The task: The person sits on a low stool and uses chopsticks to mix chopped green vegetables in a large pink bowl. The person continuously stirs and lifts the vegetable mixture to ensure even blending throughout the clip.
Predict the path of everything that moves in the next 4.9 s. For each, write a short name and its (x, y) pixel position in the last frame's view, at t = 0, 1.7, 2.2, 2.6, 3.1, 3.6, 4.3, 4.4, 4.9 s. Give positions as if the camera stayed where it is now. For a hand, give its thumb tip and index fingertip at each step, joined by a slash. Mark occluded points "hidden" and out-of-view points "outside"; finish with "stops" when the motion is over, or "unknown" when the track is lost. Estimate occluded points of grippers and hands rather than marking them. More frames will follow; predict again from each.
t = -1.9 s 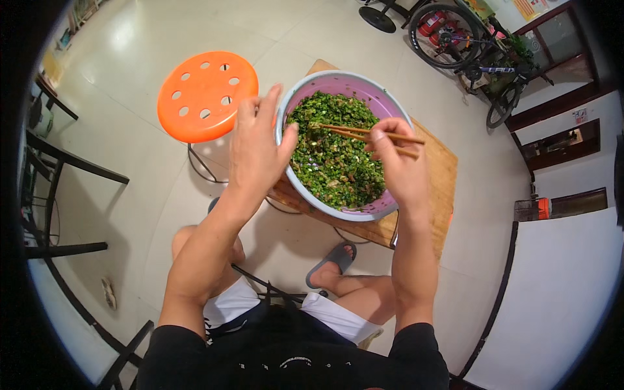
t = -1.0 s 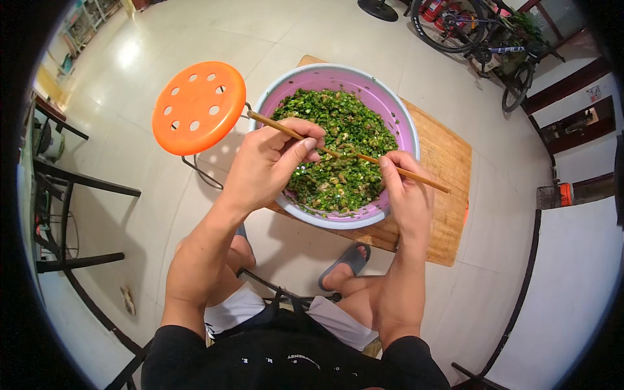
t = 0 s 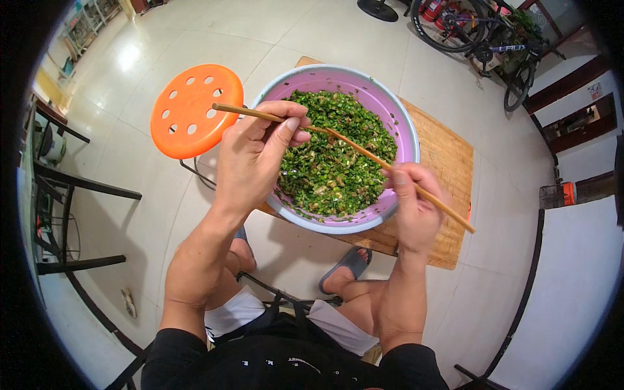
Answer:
wooden chopstick: (273, 118) (293, 136) (290, 127) (269, 113) (272, 137) (295, 137) (280, 130) (265, 123) (268, 157)
wooden chopstick: (401, 176) (390, 175) (373, 198) (433, 182) (418, 175) (391, 181) (413, 173) (425, 167) (446, 195)
left hand: (291, 121)/(301, 109) (304, 141)/(316, 133) (304, 135)/(315, 129) (280, 120)/(290, 115) (293, 145)/(305, 148) (301, 142)/(310, 138) (288, 134)/(297, 133) (279, 126)/(290, 125) (280, 164)/(287, 169)
right hand: (397, 170)/(394, 170) (377, 165)/(374, 167) (357, 188)/(361, 188) (419, 171)/(415, 176) (411, 167)/(407, 171) (378, 173)/(375, 175) (397, 163)/(398, 164) (415, 159)/(419, 162) (426, 179)/(419, 185)

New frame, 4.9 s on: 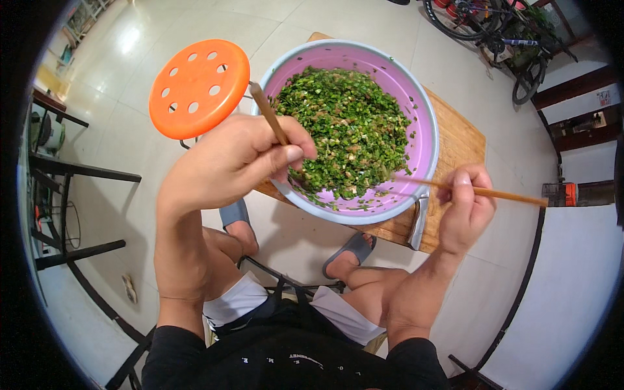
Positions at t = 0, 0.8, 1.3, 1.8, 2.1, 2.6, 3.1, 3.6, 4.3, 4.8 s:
wooden chopstick: (282, 138) (291, 125) (258, 102) (265, 98) (263, 90) (249, 83) (272, 96) (234, 68) (265, 83) (242, 82)
wooden chopstick: (468, 189) (431, 189) (460, 185) (473, 178) (456, 171) (464, 161) (450, 183) (455, 167) (424, 124) (450, 109)
left hand: (295, 146)/(302, 152) (305, 133)/(313, 138) (276, 108)/(290, 114) (280, 99)/(293, 100) (278, 88)/(288, 92) (261, 76)/(279, 82) (286, 95)/(298, 103) (255, 58)/(275, 67) (273, 77)/(284, 91) (246, 73)/(259, 93)
right hand: (449, 171)/(440, 176) (425, 174)/(412, 185) (458, 170)/(443, 176) (470, 160)/(456, 162) (439, 155)/(430, 166) (460, 152)/(452, 155) (447, 168)/(435, 177) (463, 154)/(457, 159) (407, 118)/(401, 118) (458, 106)/(451, 104)

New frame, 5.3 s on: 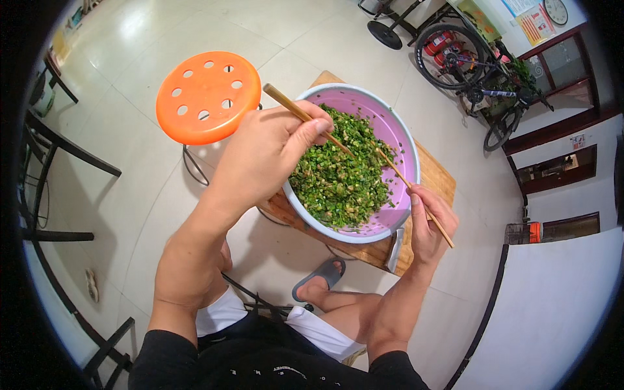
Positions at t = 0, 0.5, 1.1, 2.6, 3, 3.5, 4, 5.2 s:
wooden chopstick: (310, 121) (300, 112) (301, 118) (280, 98) (275, 106) (255, 113) (240, 124) (310, 136)
wooden chopstick: (415, 195) (410, 201) (421, 167) (373, 127) (372, 66) (309, 56) (306, 78) (383, 175)
left hand: (319, 121)/(320, 128) (307, 108)/(309, 118) (308, 113)/(308, 123) (286, 95)/(286, 103) (281, 103)/(281, 114) (262, 112)/(267, 124) (252, 121)/(261, 128) (318, 139)/(314, 146)
right hand: (413, 196)/(414, 189) (414, 209)/(416, 203) (419, 175)/(422, 166) (373, 117)/(367, 122) (367, 53)/(370, 62) (293, 56)/(306, 56) (296, 79)/(306, 80) (377, 168)/(375, 169)

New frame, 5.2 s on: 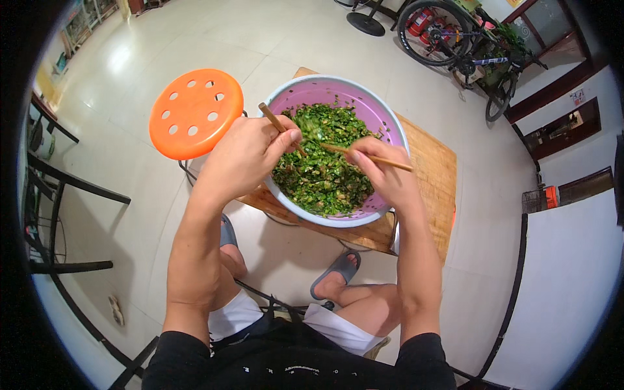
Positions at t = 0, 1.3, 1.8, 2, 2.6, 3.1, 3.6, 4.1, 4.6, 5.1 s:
wooden chopstick: (284, 131) (305, 143) (286, 133) (275, 138) (292, 126) (272, 130) (310, 148) (280, 124) (291, 130) (279, 134)
wooden chopstick: (368, 157) (397, 190) (420, 182) (410, 201) (409, 175) (369, 184) (424, 157) (367, 159) (416, 178) (382, 130)
left hand: (290, 131)/(290, 139) (315, 145)/(316, 144) (292, 132)/(287, 131) (284, 139)/(279, 141) (300, 124)/(304, 115) (283, 130)/(278, 139) (317, 152)/(315, 152) (287, 124)/(283, 127) (299, 133)/(299, 134) (287, 136)/(279, 144)
right hand: (360, 151)/(359, 152) (385, 185)/(383, 190) (412, 172)/(409, 179) (402, 192)/(401, 199) (404, 169)/(400, 172) (356, 181)/(358, 177) (420, 153)/(415, 157) (358, 156)/(356, 153) (408, 171)/(402, 174) (375, 128)/(371, 127)

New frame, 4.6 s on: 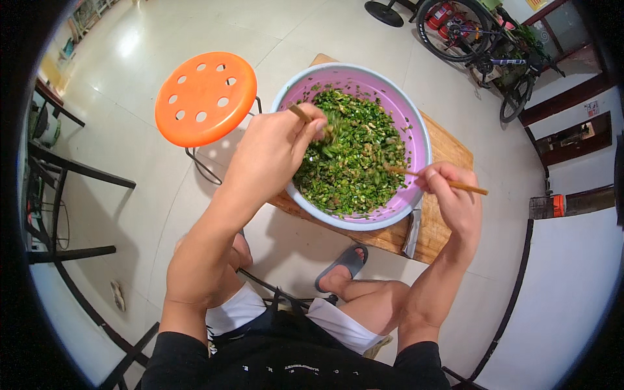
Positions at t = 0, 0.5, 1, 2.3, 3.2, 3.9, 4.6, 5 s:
wooden chopstick: (309, 120) (296, 124) (331, 138) (292, 134) (313, 118) (262, 95) (287, 113) (305, 128)
wooden chopstick: (437, 179) (404, 125) (429, 184) (395, 154) (373, 189) (396, 65) (438, 154) (387, 116)
left hand: (318, 124)/(318, 124) (305, 127)/(295, 134) (336, 139)/(335, 140) (300, 141)/(290, 156) (323, 120)/(317, 122) (276, 88)/(273, 100) (293, 113)/(290, 127) (311, 131)/(305, 139)
right hand: (430, 171)/(422, 174) (398, 123)/(393, 121) (421, 173)/(413, 178) (383, 146)/(376, 153) (367, 184)/(364, 184) (384, 55)/(375, 72) (438, 135)/(426, 152) (381, 107)/(373, 118)

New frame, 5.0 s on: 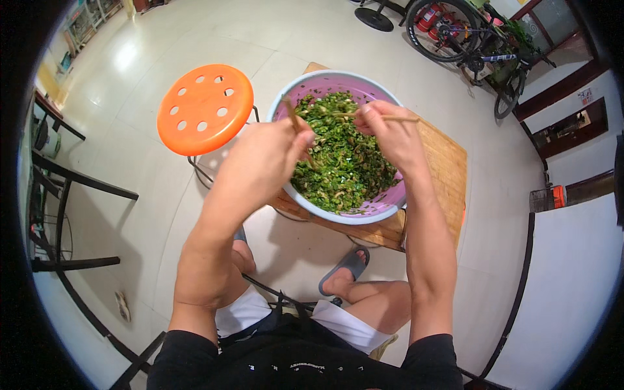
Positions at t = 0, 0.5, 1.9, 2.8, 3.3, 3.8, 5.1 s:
wooden chopstick: (299, 132) (277, 111) (410, 122) (435, 144) (407, 66) (292, 57) (284, 126)
wooden chopstick: (376, 117) (431, 146) (415, 133) (439, 149) (408, 71) (298, 57) (296, 128)
left hand: (304, 134)/(300, 143) (286, 112)/(282, 117) (286, 114)/(282, 99) (286, 118)/(272, 122) (284, 120)/(274, 129) (276, 120)/(273, 130) (270, 126)/(278, 134)
right hand: (369, 109)/(363, 121) (424, 134)/(414, 147) (425, 122)/(422, 121) (434, 123)/(433, 137) (402, 45)/(403, 60) (273, 54)/(288, 60) (259, 135)/(274, 135)

